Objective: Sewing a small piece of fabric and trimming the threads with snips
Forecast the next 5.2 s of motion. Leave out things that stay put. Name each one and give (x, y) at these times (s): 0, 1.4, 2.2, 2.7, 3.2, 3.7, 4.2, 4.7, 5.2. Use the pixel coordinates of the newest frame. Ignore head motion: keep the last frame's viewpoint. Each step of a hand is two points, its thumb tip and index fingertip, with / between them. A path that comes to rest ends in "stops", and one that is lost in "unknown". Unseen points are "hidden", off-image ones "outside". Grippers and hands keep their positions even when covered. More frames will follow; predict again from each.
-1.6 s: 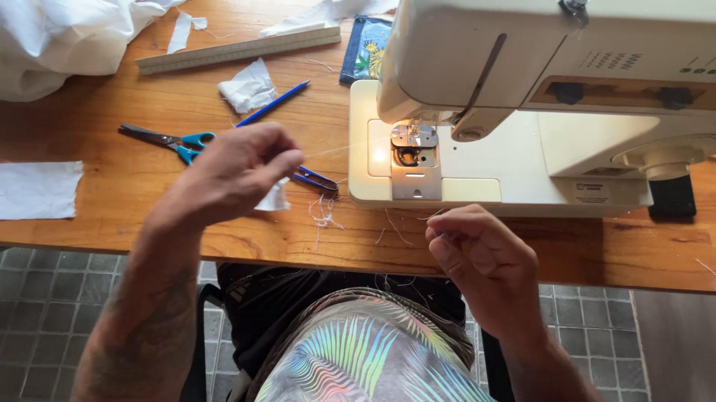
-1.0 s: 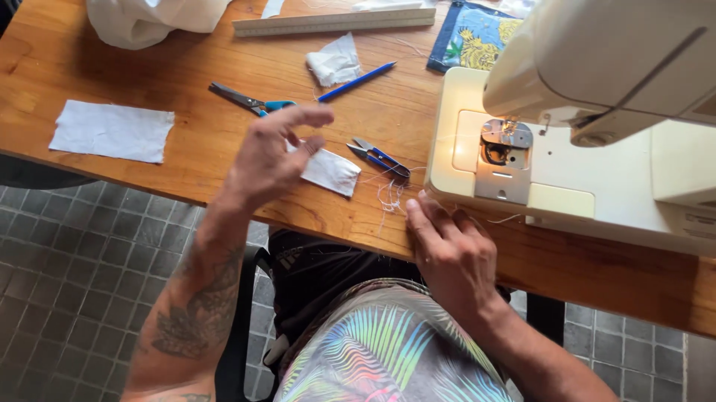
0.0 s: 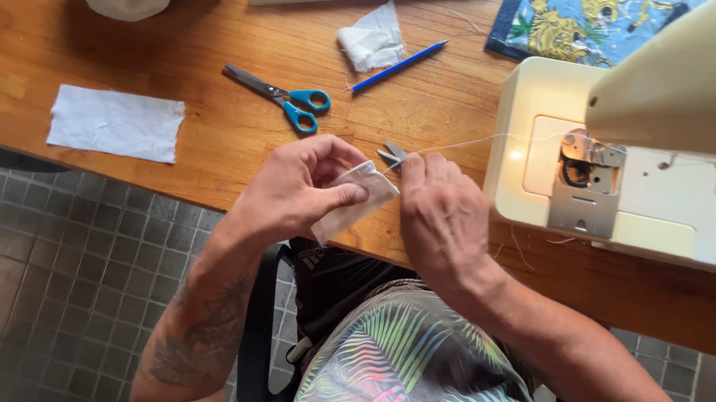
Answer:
small hemmed white fabric strip: (356, 201) (325, 239) (355, 231) (427, 267) (437, 300) (470, 293) (448, 286) (376, 275) (353, 256)
blue thread snips: (397, 160) (375, 203) (389, 174) (389, 174) (389, 174) (389, 174) (389, 174) (389, 174) (399, 192)
left hand: (368, 195)/(369, 170) (331, 193)/(330, 205) (346, 216)/(348, 220) (425, 244)/(422, 246) (451, 311)/(449, 273) (416, 289)/(433, 277) (389, 270)/(398, 246) (364, 268)/(351, 242) (333, 243)/(321, 222)
right hand: (417, 186)/(414, 165) (377, 213)/(356, 204) (389, 207)/(370, 204) (454, 260)/(451, 266) (484, 279)/(486, 279) (532, 292)/(533, 287) (499, 288)/(503, 288) (411, 213)/(404, 194) (400, 210)/(387, 186)

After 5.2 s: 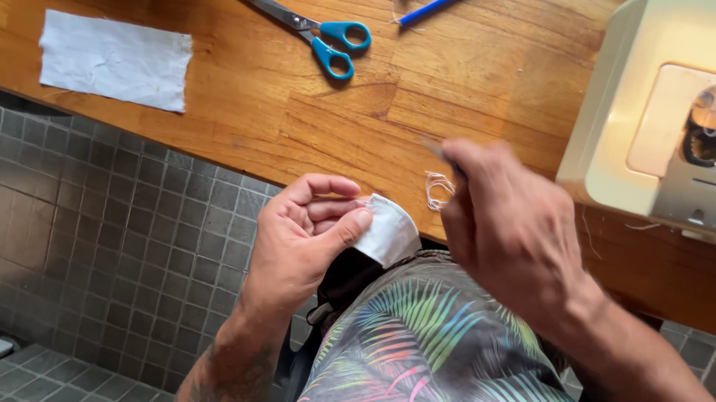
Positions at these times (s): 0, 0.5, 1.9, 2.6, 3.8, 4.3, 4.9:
small hemmed white fabric strip: (389, 231) (399, 212) (375, 206) (381, 212) (388, 215) (385, 215) (386, 223)
blue thread snips: (450, 161) hidden (502, 309) (424, 217) (428, 218) (422, 221) (449, 212)
left hand: (370, 218)/(356, 192) (390, 201)/(374, 187) (355, 192)/(330, 178) (366, 201)/(342, 183) (375, 206)/(349, 188) (371, 208)/(345, 192) (373, 210)/(369, 195)
right hand: (457, 187)/(445, 157) (419, 237)/(419, 228) (447, 299)/(453, 285) (411, 224)/(424, 195) (417, 219)/(427, 197) (412, 226)/(426, 203) (402, 222)/(408, 212)

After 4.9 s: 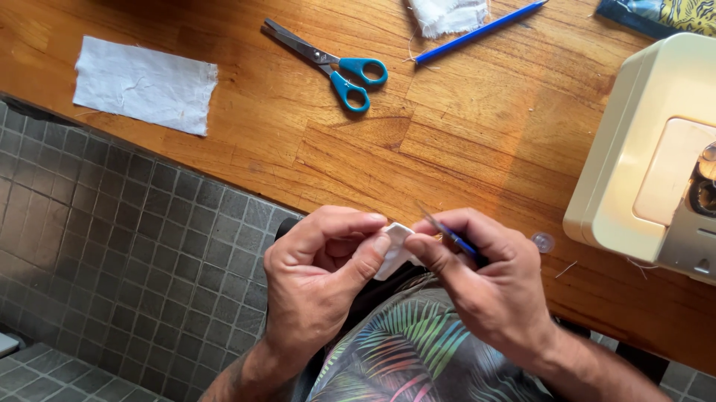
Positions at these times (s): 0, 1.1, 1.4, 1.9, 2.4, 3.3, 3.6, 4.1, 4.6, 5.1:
small hemmed white fabric strip: (396, 250) (378, 240) (376, 241) (387, 253) (408, 261) (406, 260) (409, 265) (399, 279) (396, 278) (398, 237)
blue thread snips: (456, 239) (435, 264) (434, 257) (468, 239) (468, 232) (429, 247) (451, 238) (418, 250) (415, 246) (466, 294)
left hand: (385, 238)/(381, 223) (369, 265)/(379, 248) (365, 273)/(379, 251) (390, 253)/(374, 228) (405, 256)/(380, 191) (407, 263)/(389, 240) (406, 270)/(385, 248) (390, 260)/(388, 255) (390, 257)/(387, 252) (402, 201)/(397, 199)
right hand: (411, 249)/(418, 239) (428, 291)/(432, 247) (427, 277)/(431, 245) (427, 266)/(431, 219) (420, 239)/(423, 216) (422, 271)/(440, 255) (434, 253)/(444, 235) (439, 260)/(437, 280) (433, 250)/(439, 272) (437, 304)/(452, 276)

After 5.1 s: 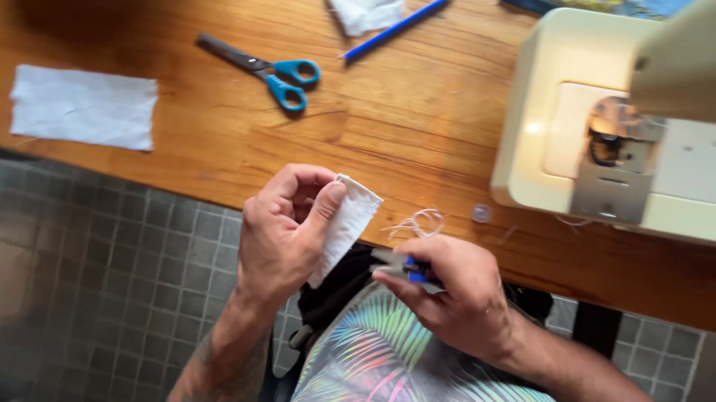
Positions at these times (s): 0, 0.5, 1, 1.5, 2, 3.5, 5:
small hemmed white fabric strip: (346, 226) (399, 147) (377, 161) (377, 161) (419, 187) (388, 263) (371, 166)
blue thread snips: (412, 269) (506, 302) (530, 312) (593, 269) (565, 297) (459, 253) (435, 290)
tangle of white thread: (420, 224) (420, 224) (431, 265) (262, 75) (271, 59) stops
left hand: (339, 188)/(337, 188) (416, 158)/(410, 132) (415, 248)/(430, 256) (324, 123)/(312, 103) (420, 165)/(412, 166) (394, 232)/(400, 230) (384, 209)/(365, 120)
right hand: (386, 283)/(398, 255) (499, 288)/(490, 277) (503, 298)/(518, 278) (570, 266)/(599, 245) (535, 298)/(557, 268) (415, 264)/(423, 271) (406, 295)/(399, 275)

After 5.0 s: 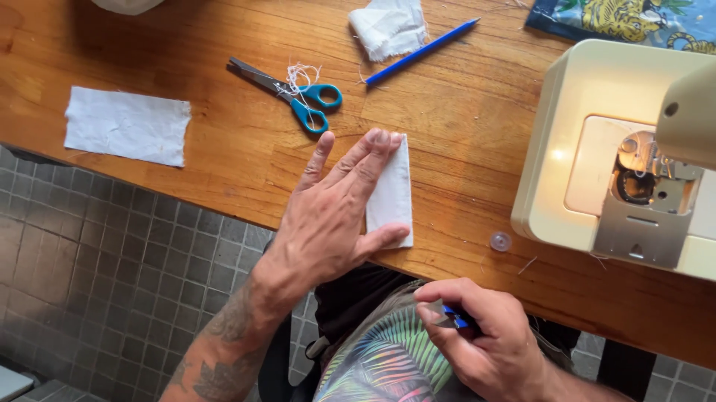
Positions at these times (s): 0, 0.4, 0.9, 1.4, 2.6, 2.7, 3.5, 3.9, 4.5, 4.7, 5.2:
small hemmed white fabric strip: (390, 192) (390, 192) (390, 192) (390, 192) (390, 192) (390, 192) (390, 192) (402, 186) (378, 207) (366, 218) (369, 231)
blue thread snips: (456, 318) (435, 279) (396, 199) (439, 152) (445, 153) (445, 153) (445, 153) (445, 153) (432, 178) (429, 212) (409, 218)
large crumpled white cloth: (126, 6) (126, 6) outside outside outside stops
left hand: (407, 230)/(392, 141) (421, 221)/(374, 127) outside outside (399, 165)/(391, 134) (405, 153)/(397, 118) (390, 112)/(380, 119) (399, 146)/(387, 143) (386, 192)/(375, 157) (374, 201)/(368, 170) (365, 198)/(373, 192)
right hand: (426, 319)/(420, 298) (432, 290)/(424, 256) (413, 218)/(403, 176) (443, 200)/(429, 143) (413, 261)/(403, 238) (416, 256)/(408, 233) (400, 242)/(414, 246) (409, 218)/(416, 216) (443, 198)/(440, 183) (443, 222)/(425, 199) (414, 232)/(407, 194)

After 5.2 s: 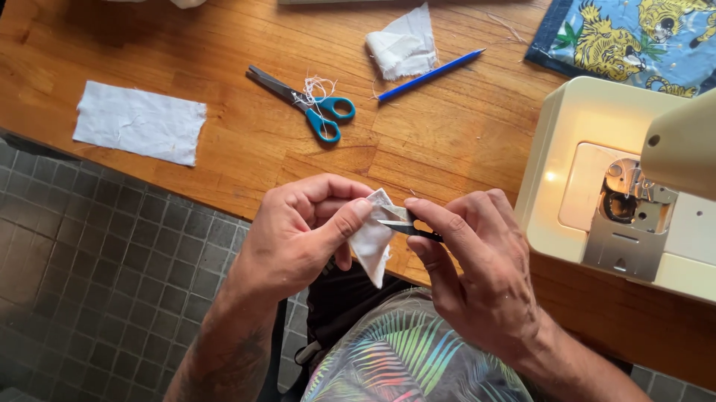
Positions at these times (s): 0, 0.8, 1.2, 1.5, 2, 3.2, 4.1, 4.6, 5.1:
small hemmed white fabric strip: (371, 237) (377, 241) (378, 253) (379, 252) (364, 250) (364, 251) stops
blue thread snips: (412, 226) (423, 216) (425, 226) (425, 206) (406, 232) (405, 232) (430, 215) (426, 207) (428, 219)
left hand: (370, 205)/(377, 200) (371, 207)/(384, 208) (374, 216)/(387, 217) (374, 222)/(384, 228) (359, 217)/(369, 225) (357, 218)/(367, 221) (359, 221)/(369, 222) (358, 221)/(367, 224) (359, 223)/(369, 228)
right hand: (415, 239)/(411, 203) (422, 232)/(412, 197) (386, 227)/(394, 212) (394, 210)/(397, 215) (400, 252)/(411, 228) (400, 247)/(422, 250) (387, 229)/(395, 223) (388, 217)/(390, 230) (385, 232)/(385, 234)

